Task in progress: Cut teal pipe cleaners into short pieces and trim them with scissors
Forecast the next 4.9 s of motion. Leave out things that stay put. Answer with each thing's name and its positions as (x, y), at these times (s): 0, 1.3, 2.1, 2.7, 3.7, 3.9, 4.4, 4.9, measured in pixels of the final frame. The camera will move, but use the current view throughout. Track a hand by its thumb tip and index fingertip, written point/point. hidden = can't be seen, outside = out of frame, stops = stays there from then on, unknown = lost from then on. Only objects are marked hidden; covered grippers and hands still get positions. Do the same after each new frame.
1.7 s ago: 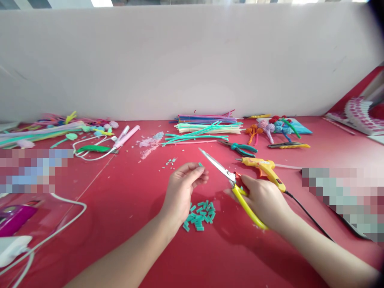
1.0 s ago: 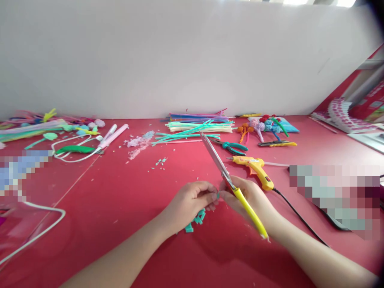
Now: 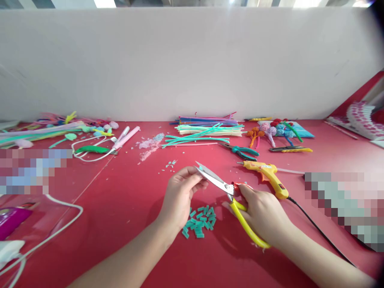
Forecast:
scissors with yellow and red handles: (230, 191) (234, 184) (237, 185) (231, 189) (233, 186) (237, 180) (247, 181) (235, 186)
short teal pipe cleaner piece: (202, 169) (209, 176) (229, 199) (202, 168) (202, 168) (211, 174) (232, 197) (208, 172)
left hand: (201, 175)/(202, 175) (209, 179)/(212, 179) (230, 203)/(231, 207) (203, 175)/(205, 174) (202, 174)/(205, 172) (210, 178)/(214, 180) (232, 197)/(235, 203) (208, 178)/(209, 177)
right hand: (232, 204)/(243, 202) (235, 193)/(244, 196) (235, 200)/(238, 203) (233, 203)/(245, 202) (234, 199)/(247, 203) (236, 192)/(245, 195) (237, 196)/(240, 200) (235, 200)/(246, 199)

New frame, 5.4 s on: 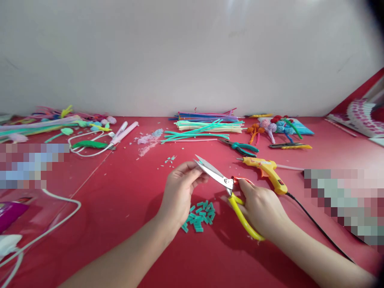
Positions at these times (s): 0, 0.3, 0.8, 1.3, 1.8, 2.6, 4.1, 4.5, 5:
scissors with yellow and red handles: (229, 185) (229, 185) (231, 181) (237, 179) (240, 173) (239, 173) (237, 182) (230, 185) (230, 185)
short teal pipe cleaner piece: (200, 164) (199, 163) (201, 164) (230, 194) hidden hidden hidden hidden hidden
short teal pipe cleaner piece: hidden hidden hidden hidden hidden hidden (215, 174) (202, 164) (200, 164)
left hand: (201, 170)/(204, 169) (201, 170)/(204, 167) (201, 170)/(203, 168) (228, 197)/(231, 201) (201, 175)/(201, 176) (197, 193)/(199, 195) (217, 179)/(216, 180) (202, 171)/(204, 171) (202, 170)/(205, 169)
right hand: (230, 196)/(241, 195) (232, 196)/(241, 194) (234, 193)/(246, 196) (236, 194)/(236, 196) (247, 182)/(252, 186) (248, 184)/(253, 187) (235, 196)/(247, 196) (232, 197)/(243, 195) (232, 198)/(244, 195)

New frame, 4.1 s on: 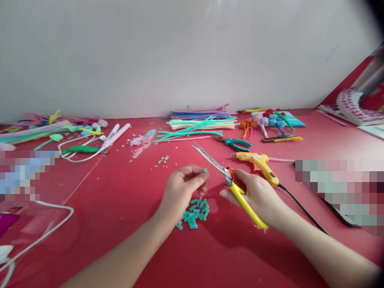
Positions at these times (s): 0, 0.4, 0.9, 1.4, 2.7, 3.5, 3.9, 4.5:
short teal pipe cleaner piece: (206, 171) (192, 162) (189, 162) (189, 162) (221, 190) (190, 161) stops
left hand: (207, 176)/(206, 177) (192, 169)/(194, 169) (192, 168)/(195, 167) (192, 167)/(195, 166) (222, 193)/(223, 196) (191, 167)/(195, 167) stops
right hand: (226, 192)/(238, 191) (224, 193)/(235, 190) (225, 193)/(236, 190) (225, 194)/(237, 191) (228, 192)/(231, 194) (222, 193)/(234, 192) (225, 192)/(235, 190) (225, 193)/(235, 189)

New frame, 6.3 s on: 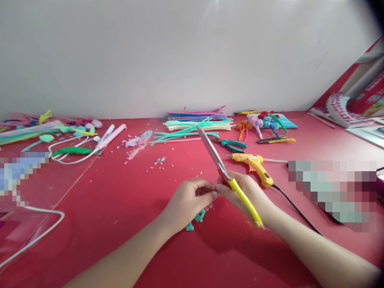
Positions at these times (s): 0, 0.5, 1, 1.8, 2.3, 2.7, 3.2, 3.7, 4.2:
scissors with yellow and red handles: (227, 174) (222, 180) (219, 184) (220, 183) (229, 172) (230, 176) (219, 182) stops
short teal pipe cleaner piece: (217, 191) (194, 169) (188, 164) (186, 164) (209, 180) (218, 191) (188, 164) (187, 164) (185, 164)
left hand: (217, 193)/(218, 196) (196, 173)/(197, 174) (190, 170)/(192, 170) (190, 170)/(192, 168) (208, 181)/(211, 186) (218, 194)/(218, 198) (191, 171)/(192, 172) (188, 170)/(191, 170) (188, 170)/(191, 169)
right hand: (220, 189)/(225, 193) (223, 193)/(235, 191) (220, 196)/(232, 194) (221, 195)/(234, 195) (222, 184)/(224, 188) (223, 191)/(228, 195) (221, 194)/(233, 193) stops

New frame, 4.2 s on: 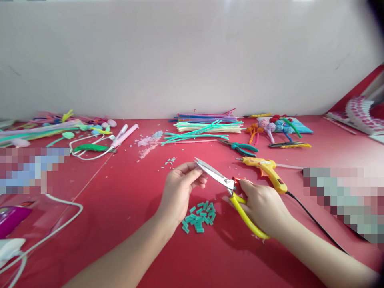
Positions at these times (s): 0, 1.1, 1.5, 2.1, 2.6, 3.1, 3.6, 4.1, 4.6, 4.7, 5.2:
scissors with yellow and red handles: (230, 185) (242, 178) (249, 168) (240, 170) (239, 172) (239, 172) (237, 174) (230, 187) (236, 181) stops
short teal pipe cleaner piece: (199, 164) (230, 193) hidden hidden hidden hidden hidden hidden hidden hidden hidden
short teal pipe cleaner piece: hidden hidden hidden hidden hidden hidden hidden (225, 196) (234, 188) (234, 188) (228, 191)
left hand: (201, 170)/(204, 170) (233, 197)/(232, 200) (205, 171)/(202, 184) (198, 167)/(191, 150) (217, 183)/(222, 168) (200, 174)/(201, 165) (198, 199)/(200, 203) (225, 197)/(228, 198) (184, 170)/(192, 160) (193, 174)/(199, 168) (226, 195)/(227, 198)
right hand: (232, 197)/(245, 198) (236, 192)/(239, 197) (247, 176)/(251, 183) (248, 178)/(254, 183) (246, 182)/(251, 184) (246, 182)/(251, 184) (246, 185)/(250, 187) (229, 200)/(237, 204) (238, 194)/(246, 197) (238, 194)/(244, 196) (237, 195)/(237, 198)

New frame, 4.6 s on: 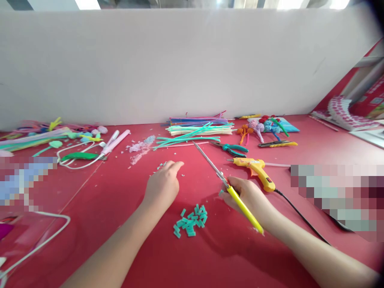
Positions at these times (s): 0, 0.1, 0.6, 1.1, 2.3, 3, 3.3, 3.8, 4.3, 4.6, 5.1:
scissors with yellow and red handles: (226, 182) (225, 181) (226, 182) (228, 182) (220, 186) (220, 187) (221, 184) (233, 177) (230, 182) (222, 185) (221, 187)
short teal pipe cleaner piece: (223, 190) (223, 189) (217, 193) (215, 190) (188, 168) (188, 167) (189, 167) (216, 190) (216, 194) (194, 171) (190, 168)
left hand: (175, 175)/(183, 164) (183, 178)/(190, 172) (215, 197)/(216, 200) (216, 193)/(214, 196) (190, 174)/(192, 173) (190, 173)/(193, 171) (191, 173)/(194, 172) (215, 191)/(218, 200) (216, 195)/(217, 199) (195, 175)/(197, 175) (191, 174)/(194, 173)
right hand: (227, 195)/(235, 197) (227, 195)/(233, 196) (226, 197)/(226, 199) (224, 195)/(230, 199) (222, 198)/(232, 195) (220, 200)/(234, 197) (222, 195)/(236, 197) (225, 191)/(223, 195) (223, 193)/(230, 198) (221, 199)/(234, 198) (220, 199)/(235, 200)

